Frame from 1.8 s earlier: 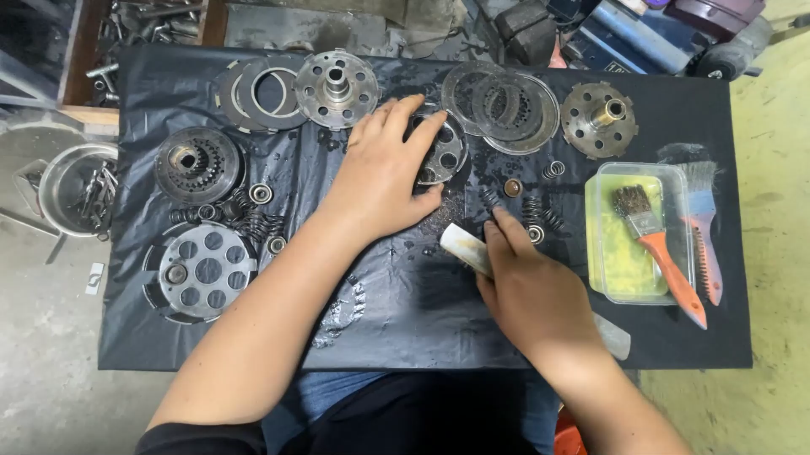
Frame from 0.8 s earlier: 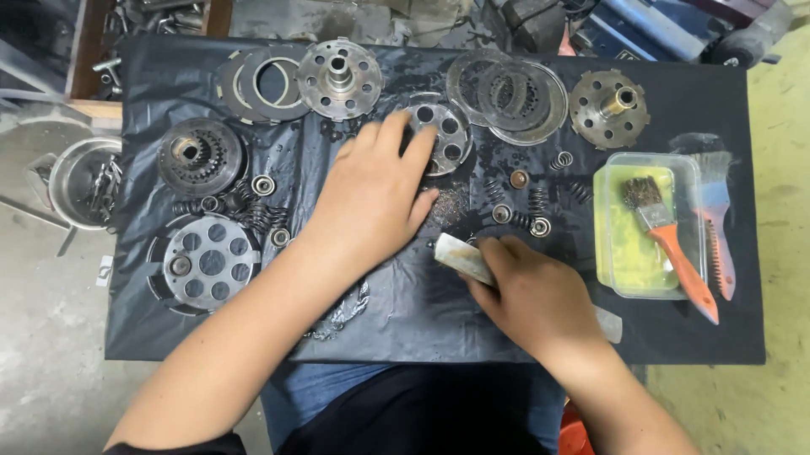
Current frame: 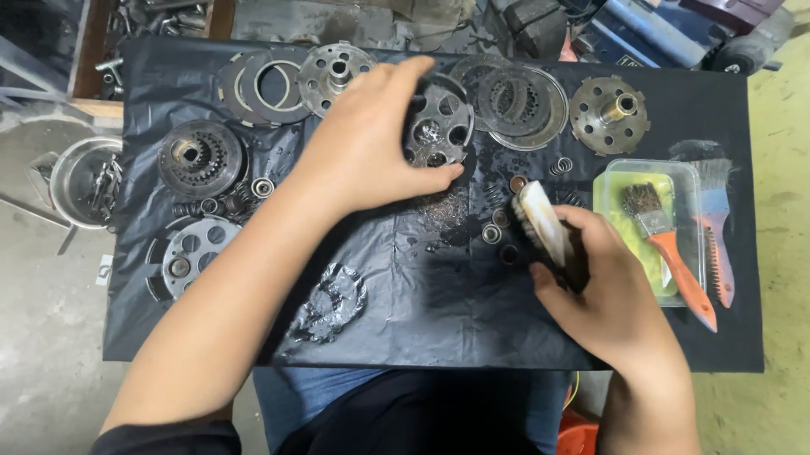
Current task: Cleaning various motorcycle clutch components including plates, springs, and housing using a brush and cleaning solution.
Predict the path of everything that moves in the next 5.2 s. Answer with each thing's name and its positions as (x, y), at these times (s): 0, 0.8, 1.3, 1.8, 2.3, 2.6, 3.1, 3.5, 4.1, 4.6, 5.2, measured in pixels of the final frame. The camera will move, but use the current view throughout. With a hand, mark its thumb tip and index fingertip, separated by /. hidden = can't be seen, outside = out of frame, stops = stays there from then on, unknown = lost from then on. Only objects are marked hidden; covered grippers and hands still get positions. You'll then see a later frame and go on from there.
round metal clutch housing with holes: (430, 124) (328, 211) (308, 215) (306, 216) (310, 217) (332, 226) (436, 278) (442, 253) (440, 250) (448, 203) (446, 201)
wire brush with pale wooden handle: (564, 259) (515, 283) (485, 180) (489, 145) (491, 131) (543, 142) (573, 170) (571, 183) (622, 205) (606, 152) (583, 157)
left hand: (459, 174)/(432, 61) (355, 258)/(309, 137) (333, 258)/(291, 141) (330, 261)/(289, 143) (335, 264)/(294, 147) (359, 278)/(320, 156) (458, 330)/(455, 226) (464, 299)/(457, 198) (446, 301)/(439, 191) (454, 251)/(442, 154) (454, 246)/(439, 165)
right hand: (538, 269)/(545, 218) (474, 296)/(456, 263) (498, 217)/(452, 216) (502, 179)/(453, 177) (474, 168)/(445, 144) (511, 152)/(518, 127) (520, 184)/(528, 161) (527, 199)/(543, 151) (589, 208)/(608, 174) (572, 173)/(583, 125) (550, 170)/(557, 152)

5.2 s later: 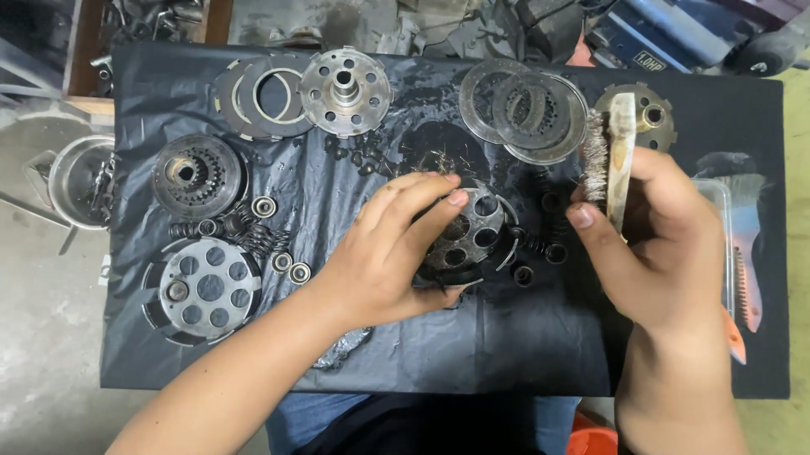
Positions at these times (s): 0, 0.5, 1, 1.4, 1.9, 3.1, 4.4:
round metal clutch housing with holes: (463, 234) (452, 229) (457, 261) stops
wire brush with pale wooden handle: (616, 190) (600, 188) (801, 218) (704, 291) (606, 287) (788, 197) (737, 164)
left hand: (471, 279)/(458, 199) (461, 282)/(455, 183) (461, 312)/(478, 220) (458, 313)/(474, 213) (451, 314)/(470, 207) (459, 310)/(478, 212) (459, 312)/(478, 208)
right hand: (579, 202)/(588, 182) (584, 199)/(593, 142) (802, 233)/outside (711, 281)/(725, 238) (616, 276)/(622, 229) (792, 186)/(789, 168) (744, 176)/(740, 147)

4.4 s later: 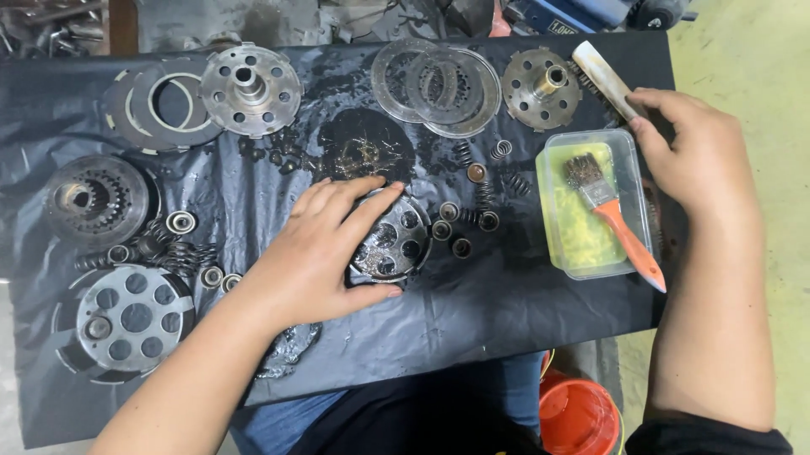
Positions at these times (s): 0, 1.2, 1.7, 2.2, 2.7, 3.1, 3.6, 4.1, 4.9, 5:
orange-handled paintbrush: (611, 216) (631, 202) (663, 188) (637, 200) (618, 200) (619, 203) (610, 211) (615, 212) (650, 207) (673, 211)
left hand: (399, 293)/(397, 187) (396, 280)/(391, 186) (394, 276)/(389, 184) (393, 277)/(388, 186) (392, 275)/(390, 186) (392, 274)/(389, 186) (391, 275)/(388, 186) (390, 275)/(387, 187) (397, 268)/(392, 184) (400, 269)/(398, 179)
right hand: (641, 121)/(634, 96) (671, 246)/(663, 224) (728, 213)/(720, 203) (694, 227)/(693, 211) (663, 231)/(661, 222) (660, 236)/(658, 225) (657, 245)/(656, 234) (660, 247)/(661, 235) (686, 223)/(705, 219) (696, 211)/(714, 210)

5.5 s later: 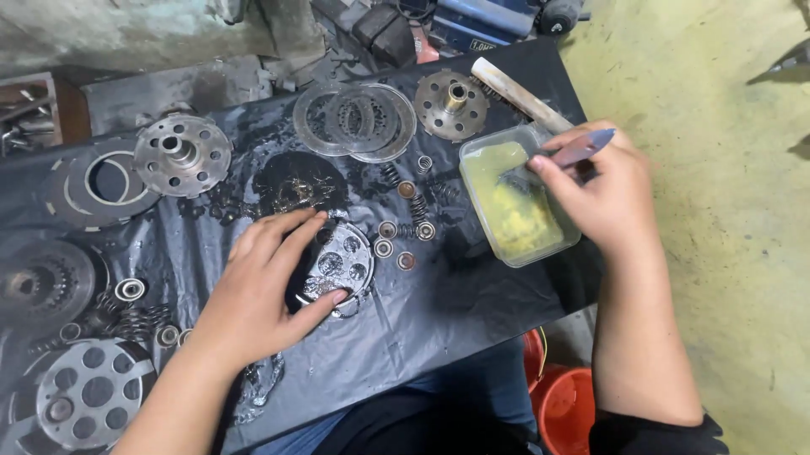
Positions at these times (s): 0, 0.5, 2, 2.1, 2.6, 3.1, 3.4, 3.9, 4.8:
round metal clutch housing with holes: (330, 264) (328, 264) (322, 264) (322, 266) (320, 265) (302, 247) (301, 249) (304, 254) (301, 257)
orange-handled paintbrush: (557, 159) (577, 164) (593, 174) (607, 174) (588, 174) (586, 170) (577, 171) (357, 270) (351, 277)
left hand: (341, 298)/(322, 217) (341, 299)/(323, 217) (345, 316)/(324, 217) (345, 319)/(323, 216) (345, 316)/(311, 208) (332, 299)/(276, 201) stops
right hand: (535, 160)/(547, 160) (552, 166)/(550, 157) (574, 162)/(570, 165) (595, 159)/(595, 158) (565, 159)/(568, 164) (567, 155)/(568, 155) (558, 158)/(562, 154) (327, 271)/(315, 248) (327, 274)/(312, 266)

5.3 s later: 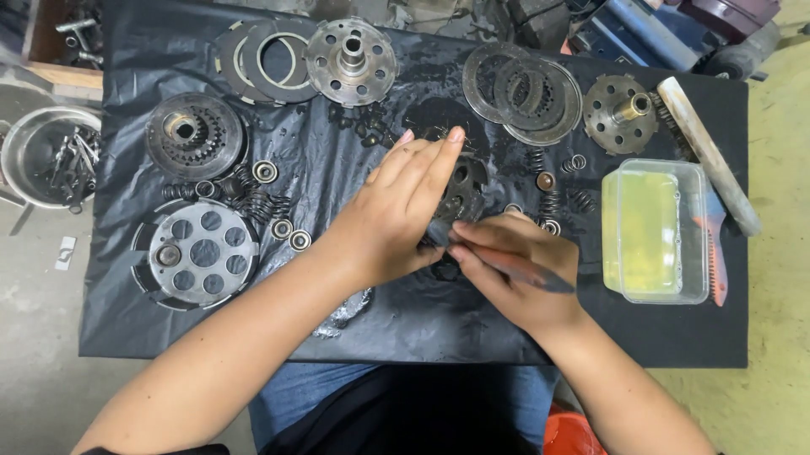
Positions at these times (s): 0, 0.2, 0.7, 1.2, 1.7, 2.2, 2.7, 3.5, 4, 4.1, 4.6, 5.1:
orange-handled paintbrush: (491, 255) (517, 227) (514, 217) (531, 215) (505, 230) (505, 212) (524, 205) (543, 194) (483, 278) (489, 269) (505, 241) (508, 250)
left hand: (449, 246)/(453, 138) (449, 248)/(447, 129) (447, 243)/(453, 132) (444, 243)/(449, 127) (443, 243)/(451, 131) (442, 246)/(459, 141) (437, 236)/(456, 136) (449, 246)/(445, 123) (449, 250)/(448, 127) (451, 259)/(452, 128) (455, 254)/(458, 136) (458, 260)/(463, 144)
right hand: (455, 249)/(458, 235) (484, 224)/(482, 207) (478, 217)/(481, 206) (490, 212)/(488, 202) (470, 239)/(461, 223) (462, 223)/(459, 214) (475, 211)/(479, 197) (492, 199)/(497, 176) (437, 269)/(435, 249) (448, 264)/(443, 244) (467, 212)/(479, 198) (470, 229)/(473, 215)

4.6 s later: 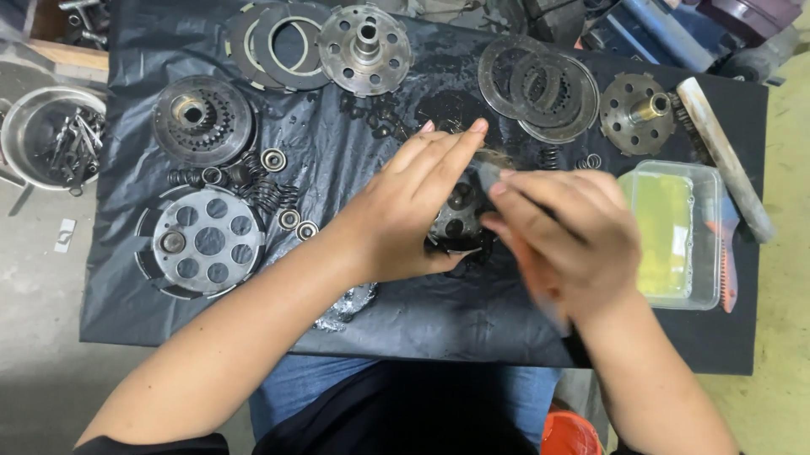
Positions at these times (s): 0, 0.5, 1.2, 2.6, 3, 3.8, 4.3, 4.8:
round metal clutch housing with holes: (463, 205) (463, 211) (460, 187) (457, 159) (433, 136) (447, 153) (436, 148) (426, 145)
orange-handled paintbrush: (521, 240) (524, 249) (566, 202) (649, 156) (564, 217) (604, 174) (589, 196) (569, 195)
left hand: (465, 251)/(477, 130) (468, 258)/(482, 139) (460, 241)/(464, 112) (452, 197)/(437, 112) (431, 155)/(421, 104) (433, 162)/(458, 162) (416, 139)/(463, 132) (402, 148)/(437, 143)
right hand: (483, 209)/(496, 195) (485, 226)/(490, 212) (518, 198)/(524, 181) (651, 156)/(643, 134) (549, 222)/(544, 197) (599, 183)/(603, 147) (574, 197)/(564, 173) (537, 191)/(534, 177)

